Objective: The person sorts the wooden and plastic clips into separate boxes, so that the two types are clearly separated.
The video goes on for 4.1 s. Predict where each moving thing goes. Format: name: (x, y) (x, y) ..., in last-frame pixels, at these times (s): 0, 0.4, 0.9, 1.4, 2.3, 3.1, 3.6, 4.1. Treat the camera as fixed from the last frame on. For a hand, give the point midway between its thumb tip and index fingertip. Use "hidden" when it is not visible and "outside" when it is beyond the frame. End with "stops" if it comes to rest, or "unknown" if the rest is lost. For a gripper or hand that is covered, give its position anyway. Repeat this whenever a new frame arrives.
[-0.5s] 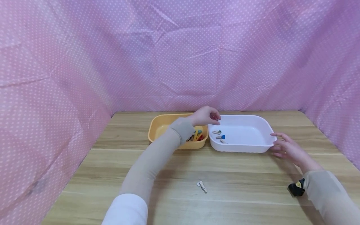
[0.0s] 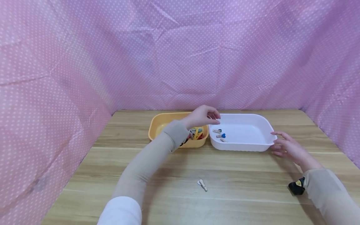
left hand: (220, 122) (218, 129) (214, 136) (210, 143) (209, 167) (208, 188) (207, 190) (205, 190)

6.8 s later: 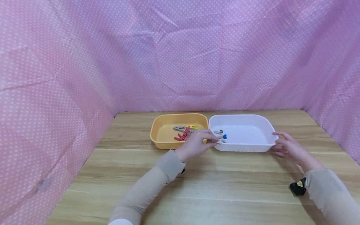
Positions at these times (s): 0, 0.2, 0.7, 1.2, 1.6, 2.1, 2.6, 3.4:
small wooden clothespin: (217, 142) (218, 136) (224, 126) (226, 122) (229, 122) (230, 121) (230, 127) (228, 140)
left hand: (218, 144) (219, 138) (224, 127) (226, 123) (229, 124) (230, 123) (230, 127) (224, 122)

